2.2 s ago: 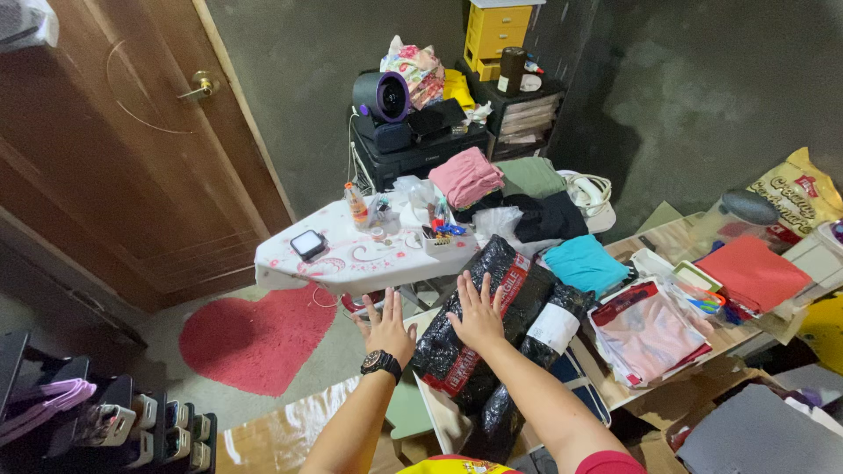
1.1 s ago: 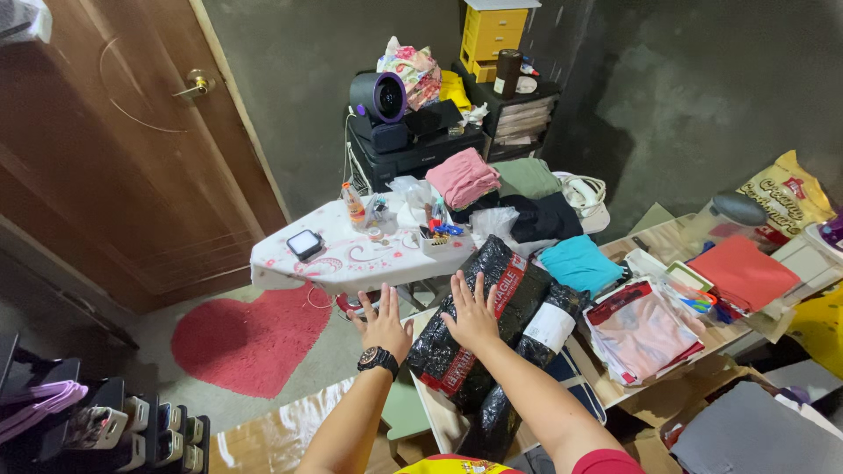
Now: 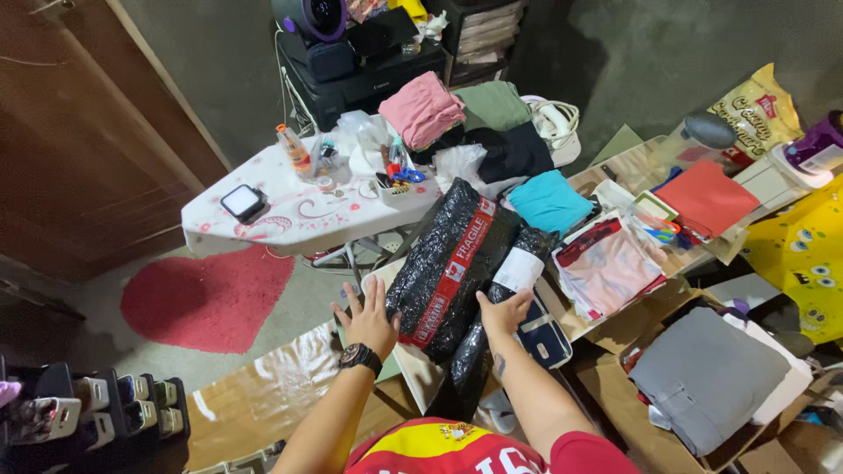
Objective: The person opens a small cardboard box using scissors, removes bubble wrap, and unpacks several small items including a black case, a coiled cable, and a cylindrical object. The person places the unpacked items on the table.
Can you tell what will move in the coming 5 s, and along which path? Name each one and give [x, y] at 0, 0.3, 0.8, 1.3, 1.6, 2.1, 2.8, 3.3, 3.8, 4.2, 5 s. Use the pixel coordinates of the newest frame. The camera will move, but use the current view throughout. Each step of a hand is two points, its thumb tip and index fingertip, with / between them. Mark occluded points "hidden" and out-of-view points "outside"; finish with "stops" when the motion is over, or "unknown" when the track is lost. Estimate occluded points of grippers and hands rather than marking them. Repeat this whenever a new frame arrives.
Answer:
long black wrapped parcel with white label: [494, 316] [493, 314] [492, 315] [460, 273] [408, 249] [363, 252] [370, 255] [366, 235] [341, 248] [396, 252] [475, 222]
wide black parcel with red fragile tape: [450, 270] [450, 270] [450, 270] [450, 270] [450, 270] [435, 273] [449, 263] [429, 242] [401, 284] [452, 268] [464, 255]
left hand: [397, 316]/[378, 281] [388, 315]/[364, 280] [399, 323]/[375, 287] [444, 336]/[409, 285] [393, 303]/[367, 275] [343, 313]/[323, 285] [344, 317]/[318, 285] [348, 306]/[316, 287] [318, 335]/[286, 308] [366, 305]/[346, 279] [455, 269]/[456, 227]
right hand: [478, 292]/[533, 289] [485, 295]/[531, 303] [492, 297]/[514, 302] [482, 251]/[483, 243] [464, 226]/[464, 219] [483, 220]/[507, 232] [481, 241]/[471, 246] [461, 235]/[451, 238] [424, 277]/[421, 269] [478, 262]/[466, 269] [481, 269]/[467, 280]

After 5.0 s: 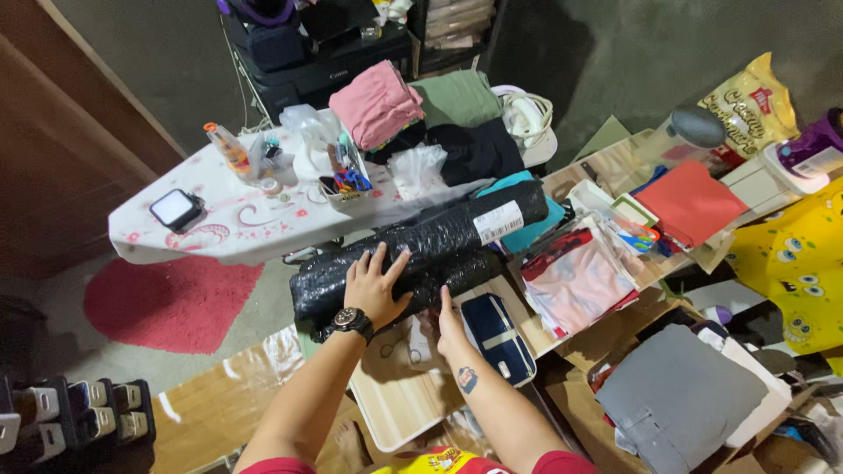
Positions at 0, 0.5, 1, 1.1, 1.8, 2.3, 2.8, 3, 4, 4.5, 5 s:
long black wrapped parcel with white label: [421, 245] [450, 275] [451, 283] [454, 282] [458, 284] [438, 330] stops
wide black parcel with red fragile tape: [415, 279] [319, 368] stops
left hand: [405, 295]/[404, 250] [417, 312]/[416, 273] [426, 336]/[412, 275] [426, 337]/[411, 278] [426, 349]/[405, 291] [461, 457]/[458, 402] [493, 470]/[494, 425] outside unknown
right hand: [443, 287]/[431, 297] [459, 317]/[443, 332] [493, 346]/[469, 352] [515, 350]/[489, 354] [633, 401]/[600, 389] outside outside outside unknown

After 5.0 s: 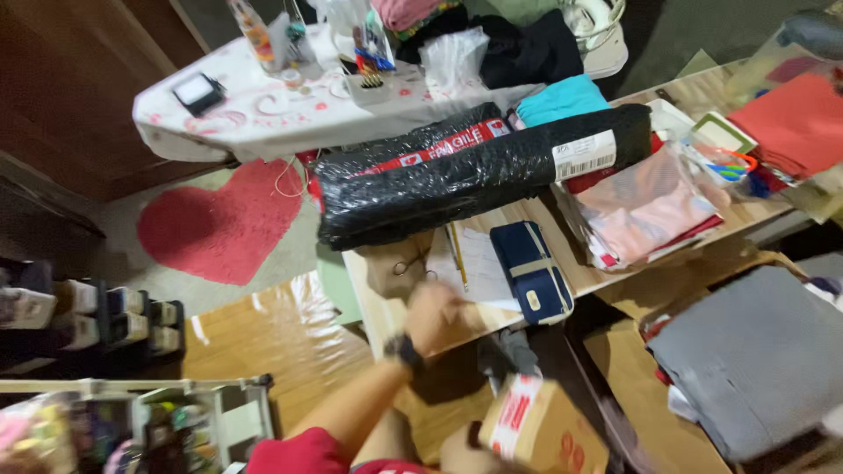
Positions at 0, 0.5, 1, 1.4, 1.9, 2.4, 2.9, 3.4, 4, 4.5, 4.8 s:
small cardboard box with shipping label: hidden [428, 334] [342, 302] [299, 326] [369, 321] [340, 332] stops
small metal scissors: [416, 265] [264, 259] [237, 294] [212, 327] [174, 370] [156, 403] [137, 399] [182, 384] [159, 380] [175, 396] [174, 395]
left hand: [459, 318]/[456, 315] [330, 282]/[327, 284] [305, 314]/[300, 309] [284, 345]/[284, 338] [277, 407]/[273, 382] [279, 426]/[276, 398] [300, 417]/[278, 404] [291, 404]/[292, 400] [281, 394]/[281, 388] [289, 419]/[283, 407] [288, 417]/[283, 403]

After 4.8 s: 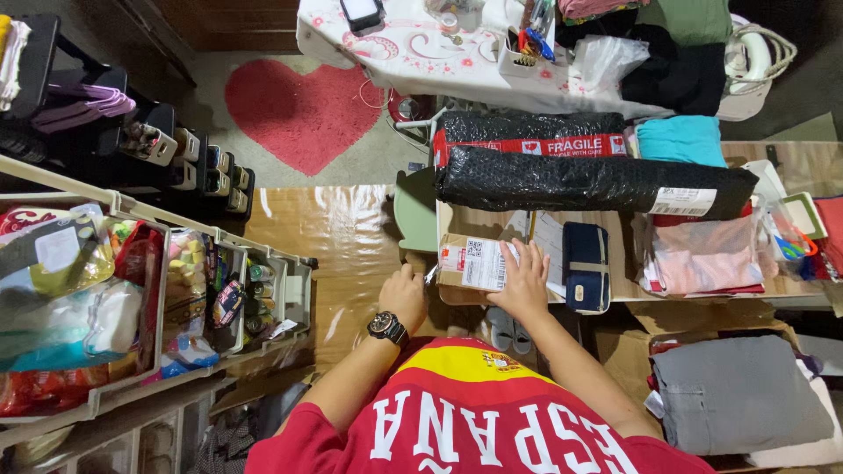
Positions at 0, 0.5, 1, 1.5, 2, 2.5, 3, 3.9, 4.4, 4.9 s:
small metal scissors: [429, 275] [431, 261] [435, 259] [433, 254] [432, 253] [431, 251] [424, 262] [426, 284] [429, 284] [433, 284]
left hand: [420, 293]/[419, 284] [424, 277]/[422, 270] [427, 268]/[426, 268] [421, 263]/[421, 264] [421, 268]/[422, 251] [418, 259]/[420, 258] [406, 271]/[408, 269] [415, 301]/[418, 291] [419, 299]/[426, 288] [425, 298]/[430, 292]
right hand: [486, 295]/[503, 244] [485, 294]/[504, 244] [484, 292]/[505, 243] [488, 293]/[506, 243] [489, 295]/[506, 245] [488, 295]/[505, 246] [497, 296]/[497, 244] [480, 291]/[539, 249] stops

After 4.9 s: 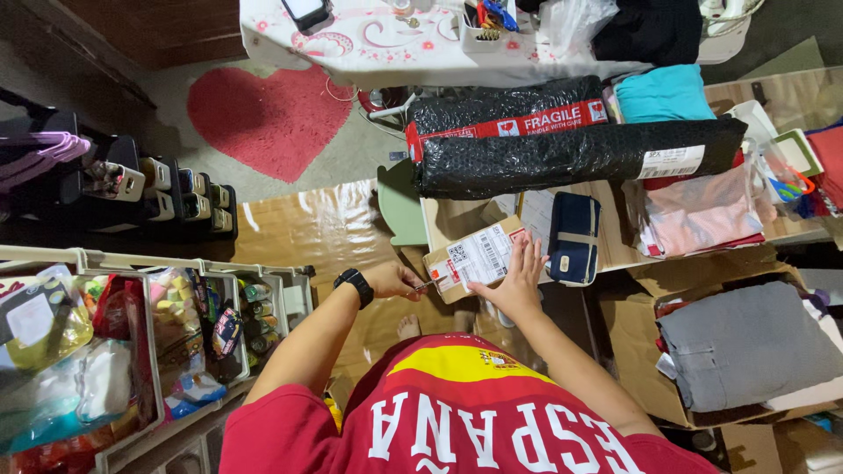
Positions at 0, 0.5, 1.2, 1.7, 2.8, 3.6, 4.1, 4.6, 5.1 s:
small cardboard box with shipping label: [478, 258] [476, 256] [466, 246] [465, 250] [460, 249] stops
small metal scissors: [424, 284] [416, 287] [423, 262] [429, 272] [433, 279] [437, 282] [440, 284] [433, 281] [423, 279]
left hand: [418, 299]/[423, 293] [418, 308]/[407, 295] [441, 283]/[427, 277] [446, 292]/[433, 277] [448, 291]/[434, 276] [454, 289]/[432, 275] [458, 294]/[441, 275] [458, 292]/[434, 281] [444, 283]/[419, 277]
right hand: [469, 286]/[524, 233] [471, 286]/[524, 236] [448, 300]/[474, 253] [463, 304]/[473, 263] [459, 304]/[463, 269] [460, 299]/[464, 270] [468, 284]/[471, 277] [474, 269]/[479, 272] [474, 269]/[480, 274]

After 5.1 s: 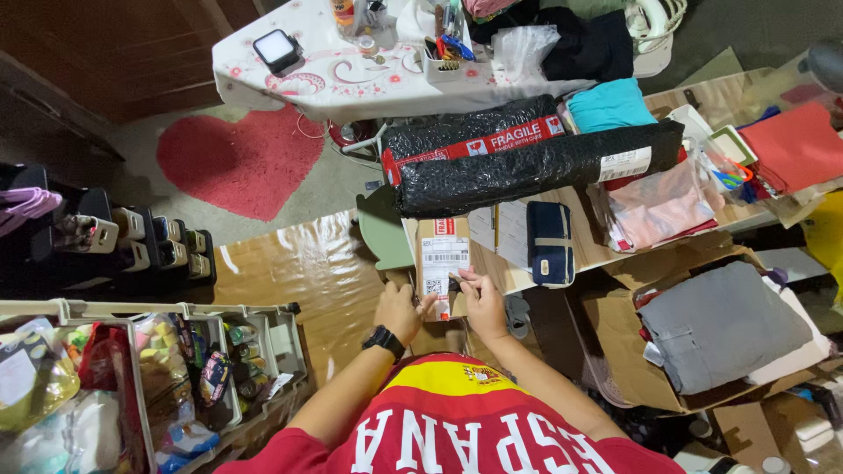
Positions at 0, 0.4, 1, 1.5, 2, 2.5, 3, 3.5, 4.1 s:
small cardboard box with shipping label: [444, 266] [443, 266] [442, 265] [441, 263] [438, 266] [430, 280] [438, 280] [452, 282] [452, 290]
small metal scissors: [416, 299] [442, 310] [448, 299] [446, 287] [442, 288] [397, 260] [401, 260] [411, 269] [417, 276]
left hand: [437, 300]/[412, 297] [451, 317]/[453, 319] [456, 304]/[456, 310] [456, 298]/[455, 306] [453, 286]/[455, 291] [421, 266]/[404, 253] [428, 270]/[402, 251] [437, 277]/[409, 260] [441, 285]/[412, 266]
right hand: [464, 283]/[471, 288] [464, 284]/[470, 288] [463, 289]/[468, 293] [463, 291]/[469, 295] [465, 296]/[470, 297] [447, 306]/[459, 272] [451, 291]/[445, 251] [454, 269]/[451, 240] [446, 252]/[442, 233]

